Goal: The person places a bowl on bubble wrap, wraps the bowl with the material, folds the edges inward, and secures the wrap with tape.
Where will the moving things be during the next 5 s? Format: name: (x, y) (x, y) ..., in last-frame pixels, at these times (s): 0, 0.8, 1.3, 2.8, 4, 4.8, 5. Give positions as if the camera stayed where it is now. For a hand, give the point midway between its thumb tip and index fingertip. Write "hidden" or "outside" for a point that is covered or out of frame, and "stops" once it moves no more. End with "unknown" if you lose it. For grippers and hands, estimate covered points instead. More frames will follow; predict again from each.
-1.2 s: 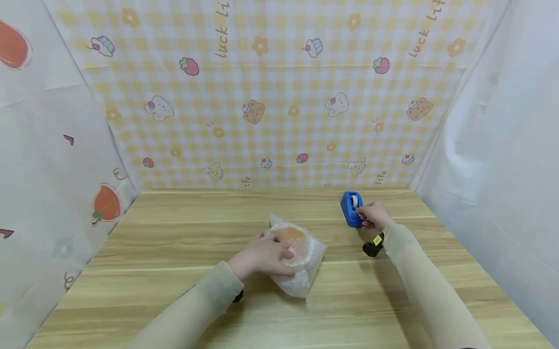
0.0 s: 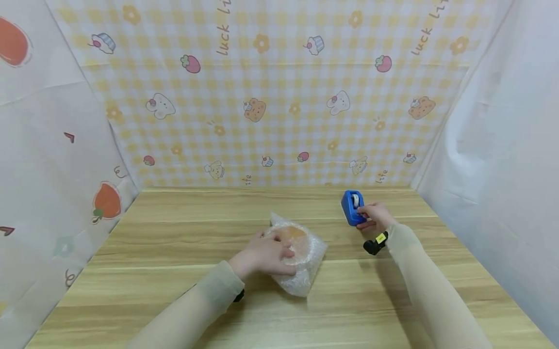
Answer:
right hand: (358, 212) (357, 211) (357, 215) (360, 220) (360, 225) stops

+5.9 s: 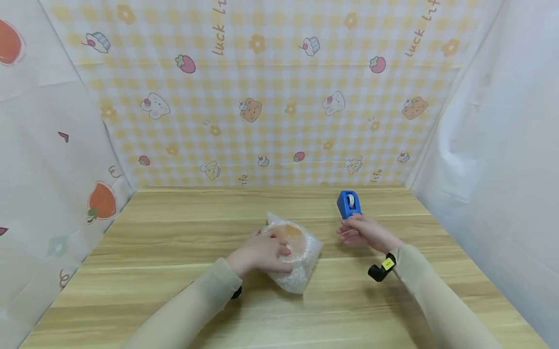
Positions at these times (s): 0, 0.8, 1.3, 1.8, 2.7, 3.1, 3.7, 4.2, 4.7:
strip of clear tape: (343, 222) (288, 216) (281, 218) (277, 219) (278, 218) (279, 219) (285, 224) (287, 232) (289, 234)
left hand: (289, 263) (289, 263) (273, 245) (270, 222) (272, 220) (273, 219) (277, 226) (279, 234) (281, 237)
right hand: (339, 227) (285, 219) (277, 223) (275, 225) (279, 224) (280, 224) (287, 231) (288, 238) (290, 239)

